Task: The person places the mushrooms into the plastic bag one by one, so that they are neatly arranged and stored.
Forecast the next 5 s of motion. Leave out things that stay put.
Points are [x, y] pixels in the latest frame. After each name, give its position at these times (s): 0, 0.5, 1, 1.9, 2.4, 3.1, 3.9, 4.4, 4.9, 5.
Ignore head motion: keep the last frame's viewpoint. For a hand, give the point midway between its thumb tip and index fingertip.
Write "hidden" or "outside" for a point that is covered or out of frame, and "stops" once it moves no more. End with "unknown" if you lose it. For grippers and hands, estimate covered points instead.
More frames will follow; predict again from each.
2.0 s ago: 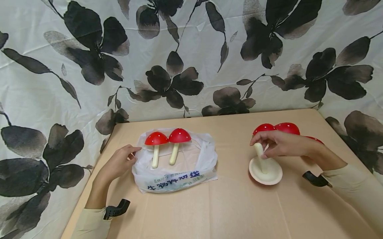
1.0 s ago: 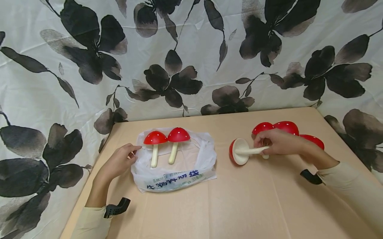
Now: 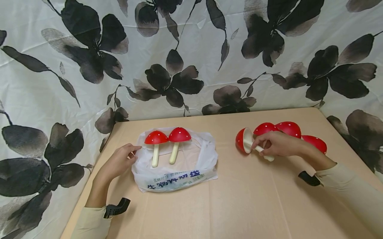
red-capped toy mushroom: [247, 142] [246, 142] [247, 139] [236, 132] [231, 131] [222, 131] [205, 132] [197, 135] [200, 134] [201, 134]
right hand: [257, 153] [256, 151] [252, 148] [241, 140] [238, 139] [228, 140] [208, 143] [197, 147] stops

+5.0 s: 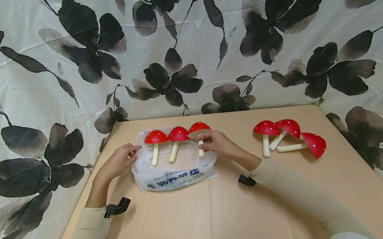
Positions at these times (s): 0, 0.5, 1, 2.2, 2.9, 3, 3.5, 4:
right hand: [196, 145] [195, 145] [194, 153] [229, 145] [255, 145] [257, 145] [268, 145] [267, 146]

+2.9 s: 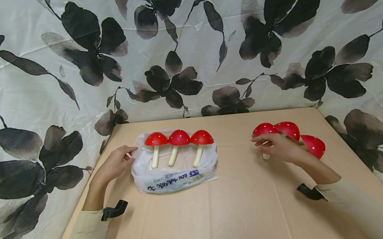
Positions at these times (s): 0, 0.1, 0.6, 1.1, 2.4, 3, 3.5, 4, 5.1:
red-capped toy mushroom: [265, 133] [265, 133] [265, 133] [265, 134] [258, 134] [258, 133] [257, 131] [253, 129] [241, 124]
right hand: [255, 147] [257, 147] [268, 147] [267, 148] [257, 145] [257, 144] [257, 141] [254, 137] [242, 134]

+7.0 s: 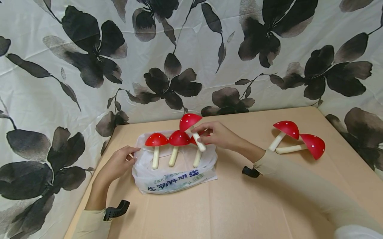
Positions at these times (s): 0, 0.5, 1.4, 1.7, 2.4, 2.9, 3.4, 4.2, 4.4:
red-capped toy mushroom: [192, 125] [179, 130] [163, 139] [160, 142] [159, 152] [165, 153] [165, 153] [153, 157] [151, 159]
right hand: [194, 136] [180, 140] [163, 151] [159, 154] [162, 169] [175, 165] [168, 148] [155, 153] [153, 155]

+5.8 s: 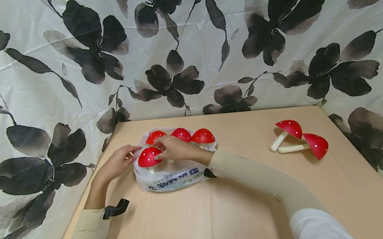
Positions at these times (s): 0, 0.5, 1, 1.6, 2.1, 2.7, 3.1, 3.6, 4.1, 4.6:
right hand: [153, 153] [159, 154] [161, 154] [177, 150] [196, 145] [221, 142] [239, 139] [257, 139] [271, 142] [278, 144]

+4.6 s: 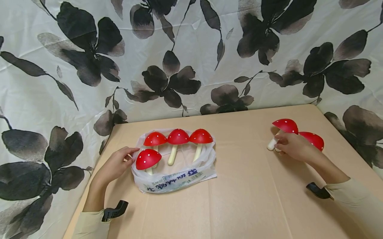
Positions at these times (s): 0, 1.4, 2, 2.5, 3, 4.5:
red-capped toy mushroom: [284, 129] [268, 122] [262, 118] [248, 115] [226, 115] [180, 131]
right hand: [274, 143] [265, 131] [262, 126] [248, 124] [228, 127] [181, 143]

